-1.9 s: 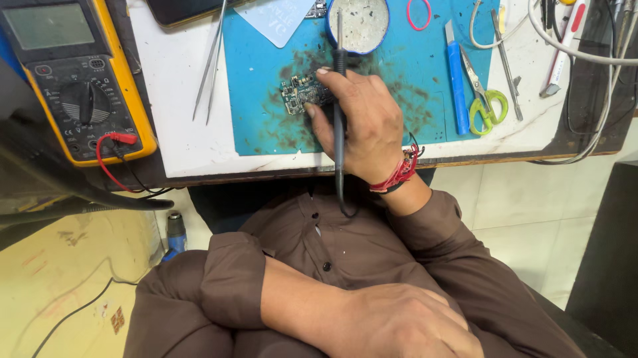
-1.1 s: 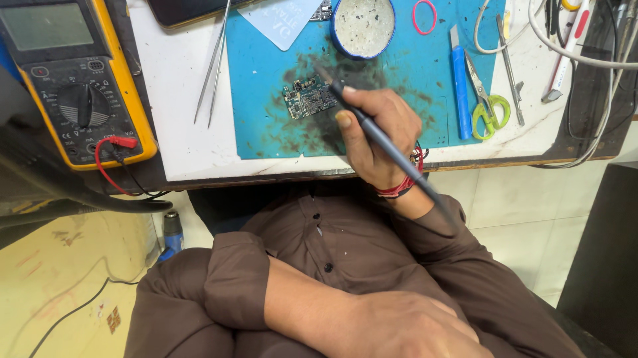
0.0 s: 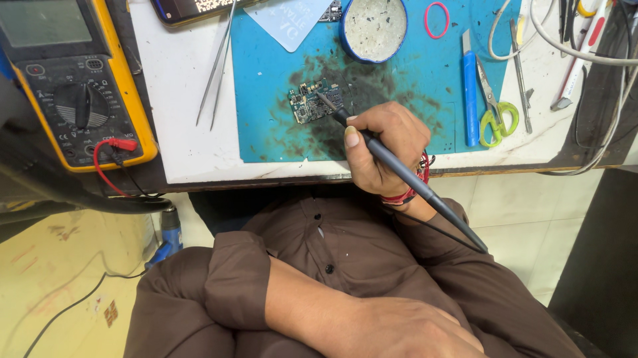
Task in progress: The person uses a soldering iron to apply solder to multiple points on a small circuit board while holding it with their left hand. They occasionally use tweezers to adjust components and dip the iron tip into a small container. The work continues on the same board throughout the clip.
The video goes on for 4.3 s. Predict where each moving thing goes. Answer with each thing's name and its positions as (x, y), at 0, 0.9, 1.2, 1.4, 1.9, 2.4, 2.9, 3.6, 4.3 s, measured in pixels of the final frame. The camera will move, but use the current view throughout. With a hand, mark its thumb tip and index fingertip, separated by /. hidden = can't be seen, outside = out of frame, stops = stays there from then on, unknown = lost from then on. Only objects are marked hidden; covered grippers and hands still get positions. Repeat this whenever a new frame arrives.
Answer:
left hand: outside outside (340, 229)/(348, 223) (312, 125)/(285, 69) (312, 124)/(292, 74) (314, 124)/(294, 75) stops

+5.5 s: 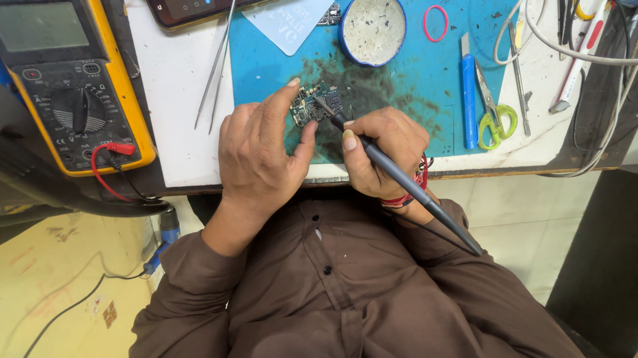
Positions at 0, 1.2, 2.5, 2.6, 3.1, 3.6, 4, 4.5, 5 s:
grey soldering iron: (384, 162) (386, 163) (384, 163) (384, 162) (383, 162) (383, 162) (389, 161) (394, 146) (399, 159)
left hand: (312, 126)/(293, 82) (311, 127)/(292, 83) (310, 125)/(293, 82) (312, 126)/(293, 82) (310, 125)/(293, 82) (312, 125)/(293, 81) (312, 126)/(293, 82) (302, 140)/(302, 72) (318, 130)/(299, 62)
right hand: (348, 131)/(355, 128) (351, 131)/(358, 129) (350, 131)/(357, 128) (350, 131)/(357, 128) (349, 130)/(356, 128) (348, 129)/(356, 127) (355, 130)/(362, 123) (366, 126)/(383, 106) (365, 130)/(371, 128)

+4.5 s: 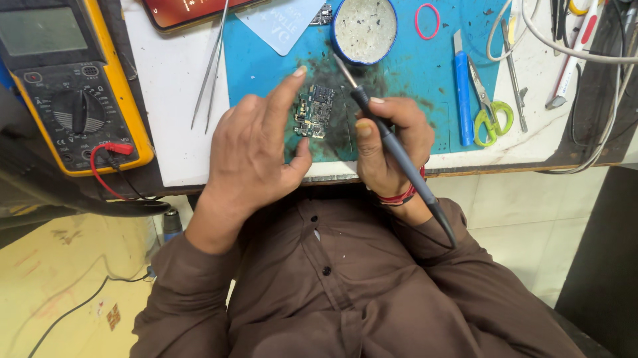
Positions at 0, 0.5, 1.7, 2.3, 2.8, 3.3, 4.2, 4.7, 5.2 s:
grey soldering iron: (390, 144) (395, 157) (387, 158) (384, 156) (381, 156) (382, 155) (379, 157) stops
small circuit board: (314, 110) (317, 96) (313, 90) stops
left hand: (299, 140)/(296, 72) (315, 130)/(294, 62) (317, 128)/(283, 60) stops
right hand: (361, 125)/(378, 104) (360, 129)/(366, 127) (348, 133)/(359, 129) (346, 130)/(355, 128) (343, 130)/(353, 128) (344, 128)/(354, 126) (340, 129)/(351, 127) (344, 127)/(353, 125) (338, 131)/(349, 127)

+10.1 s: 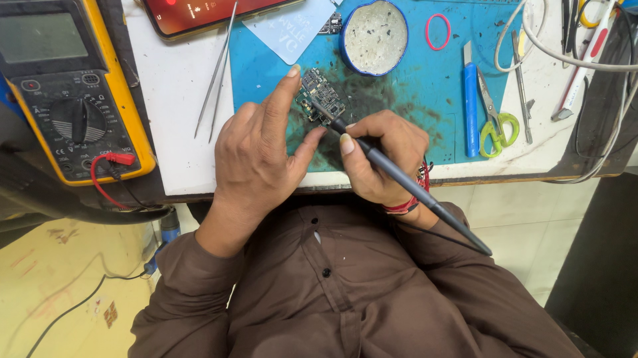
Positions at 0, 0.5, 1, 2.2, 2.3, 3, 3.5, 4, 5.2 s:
grey soldering iron: (383, 164) (382, 165) (396, 151) (402, 165) (396, 166) (393, 167) (414, 157) (399, 167) (396, 168)
small circuit board: (320, 96) (320, 97) (319, 102) (310, 117) (311, 117) (311, 119) (305, 116) (303, 107) (303, 106)
left hand: (322, 135)/(293, 69) (320, 134)/(292, 68) (315, 133)/(295, 69) (318, 136)/(300, 81) (318, 133)/(303, 78) (319, 133)/(305, 79) (312, 132)/(294, 88) (313, 131)/(291, 77) (310, 131)/(291, 80)
right hand: (346, 135)/(356, 133) (346, 135)/(357, 133) (365, 126)/(386, 110) (366, 137)/(373, 135) (358, 139)/(368, 137) (355, 139)/(366, 137) (386, 126)/(399, 114) (362, 136)/(369, 134) (357, 138)/(368, 139)

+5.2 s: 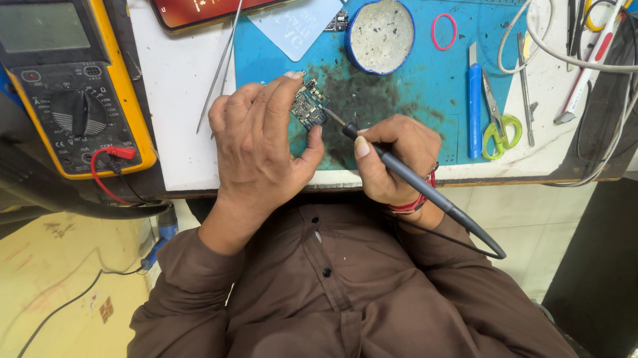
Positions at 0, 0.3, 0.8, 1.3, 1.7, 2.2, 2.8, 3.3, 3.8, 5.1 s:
grey soldering iron: (399, 168) (397, 169) (398, 167) (396, 167) (396, 166) (394, 168) (392, 168) (398, 164) (384, 185) (384, 182)
left hand: (312, 129)/(295, 77) (313, 129)/(296, 77) (313, 129)/(296, 76) (313, 129)/(294, 75) (313, 129)/(294, 76) (313, 128)/(295, 76) (313, 128)/(294, 75) (312, 129)/(301, 79) (315, 143)/(316, 124) (315, 141)/(314, 122)
right hand: (360, 137)/(370, 138) (357, 139)/(368, 138) (361, 136)/(369, 137) (358, 138)/(368, 137) (358, 136)/(368, 136) (356, 137)/(365, 137) (354, 138)/(365, 136) (359, 135)/(378, 123) (355, 156)/(363, 149) (353, 153)/(364, 147)

